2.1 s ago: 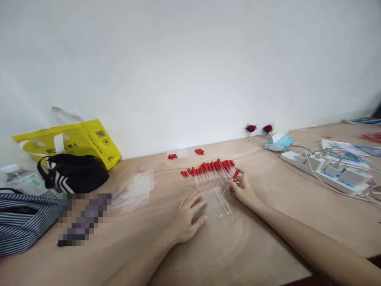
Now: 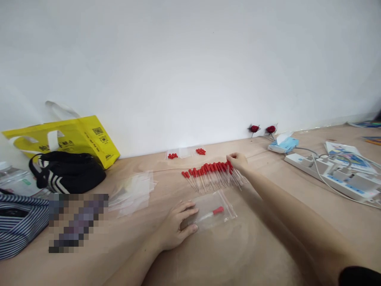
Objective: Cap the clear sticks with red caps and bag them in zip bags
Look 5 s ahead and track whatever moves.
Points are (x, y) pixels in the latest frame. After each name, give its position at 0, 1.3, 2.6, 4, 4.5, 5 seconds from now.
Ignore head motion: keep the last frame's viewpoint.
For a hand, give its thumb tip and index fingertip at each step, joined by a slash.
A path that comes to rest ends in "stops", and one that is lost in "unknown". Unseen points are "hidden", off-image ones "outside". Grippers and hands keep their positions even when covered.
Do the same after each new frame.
clear stick with red cap: (229, 173) (210, 212) (213, 210) stops
clear stick with red cap: hidden hidden (243, 186) (209, 208) stops
right hand: (227, 156)/(228, 160) (219, 203)/(219, 210) (251, 170)/(251, 176) (230, 175)/(229, 177) (225, 169)/(225, 165) (244, 168)/(243, 172)

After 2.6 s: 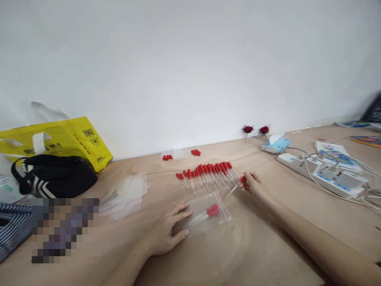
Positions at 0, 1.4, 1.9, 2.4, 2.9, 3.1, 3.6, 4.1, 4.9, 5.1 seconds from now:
clear stick with red cap: (236, 188) (202, 210) (202, 210) (202, 210) (202, 210) (202, 210) hidden hidden hidden hidden
clear stick with red cap: hidden hidden hidden (237, 177) (227, 187) (221, 192) (204, 207) stops
left hand: (187, 232)/(193, 214) (188, 232)/(194, 213) (188, 234)/(195, 215) (188, 229)/(195, 213) (188, 229)/(193, 206) (188, 230)/(192, 206) (189, 229)/(193, 207) (188, 229)/(194, 209) (188, 230)/(194, 212) (188, 230)/(194, 212)
right hand: (244, 171)/(245, 177) (225, 176)/(224, 179) (220, 171)/(219, 166) (237, 169)/(237, 173) (231, 180)/(235, 180) (225, 184)/(228, 185) (214, 200)/(211, 202) (213, 200)/(219, 209) (206, 165)/(208, 165) (209, 163)/(210, 165)

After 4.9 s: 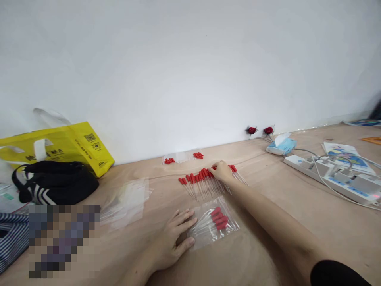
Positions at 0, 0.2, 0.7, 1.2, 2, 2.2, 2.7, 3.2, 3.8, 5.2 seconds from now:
clear zip bag: (213, 222) (213, 222) (213, 222) (211, 221) (212, 220) (212, 220) (213, 220) (211, 224) (183, 228) (169, 191)
clear stick with red cap: hidden hidden (240, 191) (219, 201) (207, 215) (207, 215) (207, 215) (207, 215) hidden hidden
left hand: (193, 240)/(199, 219) (193, 240)/(199, 220) (194, 239)/(199, 219) (192, 240)/(196, 213) (193, 238)/(197, 217) (190, 230)/(197, 219) (192, 238)/(198, 221) (187, 243)/(195, 225) (197, 257)/(199, 231) (129, 215)/(138, 207)
right hand: (210, 168)/(212, 168) (213, 166)/(214, 169) (247, 171)/(247, 178) (228, 187)/(233, 192) (223, 190)/(223, 192) (224, 172)/(222, 171) (217, 167)/(218, 168) (217, 185)/(222, 188) (203, 240)/(201, 238) (212, 223)/(208, 224)

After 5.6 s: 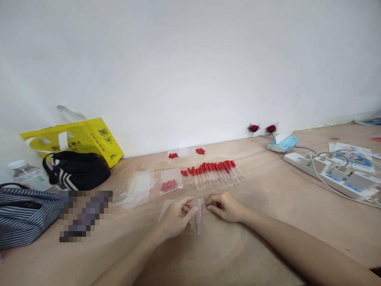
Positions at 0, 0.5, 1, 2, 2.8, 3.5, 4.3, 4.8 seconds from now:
clear zip bag: (182, 216) (190, 213) (200, 213) (204, 211) stops
clear stick with red cap: hidden hidden hidden hidden (223, 171) (220, 189) (202, 214) (201, 215)
left hand: (194, 209)/(195, 199) (199, 229)/(201, 202) (196, 223)/(202, 206) (194, 228)/(200, 207) (195, 227)/(200, 207) (191, 228)/(199, 207) (194, 228)/(199, 209) (194, 229)/(199, 210)
right hand: (210, 208)/(207, 209) (209, 237)/(202, 224) (222, 227)/(216, 224) unknown

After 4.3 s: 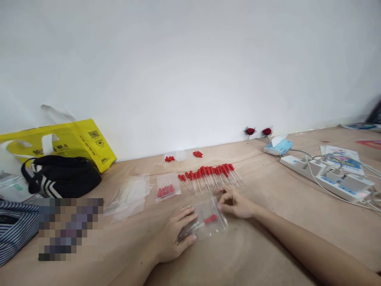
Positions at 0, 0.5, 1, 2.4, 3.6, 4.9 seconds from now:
clear stick with red cap: hidden hidden (217, 175) (202, 220) stops
left hand: (194, 238)/(199, 217) (194, 239)/(198, 218) (194, 239)/(199, 218) (194, 238)/(199, 218) (193, 242)/(201, 223) (191, 238)/(196, 209)
right hand: (218, 207)/(218, 209) (213, 168)/(212, 167) (217, 164)/(217, 164) (214, 188)/(218, 192) (207, 168)/(206, 169) (216, 202)/(219, 200)

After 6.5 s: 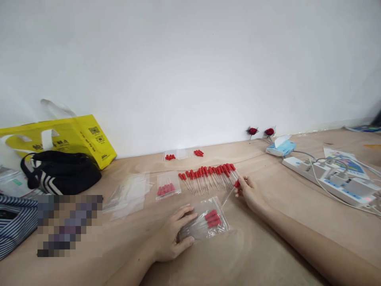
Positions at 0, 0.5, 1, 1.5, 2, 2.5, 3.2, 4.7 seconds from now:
clear stick with red cap: (231, 193) (214, 202) (202, 211) (201, 214) (201, 214) (201, 214) hidden hidden
clear stick with red cap: hidden hidden hidden hidden hidden (232, 189) (210, 203) hidden
left hand: (190, 241)/(198, 216) (191, 240)/(198, 212) (191, 240)/(198, 211) (192, 240)/(198, 214) (190, 241)/(197, 219) (190, 239)/(197, 216) (189, 238)/(195, 209) (211, 226)/(207, 199)
right hand: (237, 175)/(239, 181) (223, 191)/(227, 192) (212, 204)/(211, 206) (217, 179)/(216, 179) (212, 173)/(210, 169) (235, 181)/(236, 176) (216, 197)/(218, 196) (220, 192)/(227, 202)

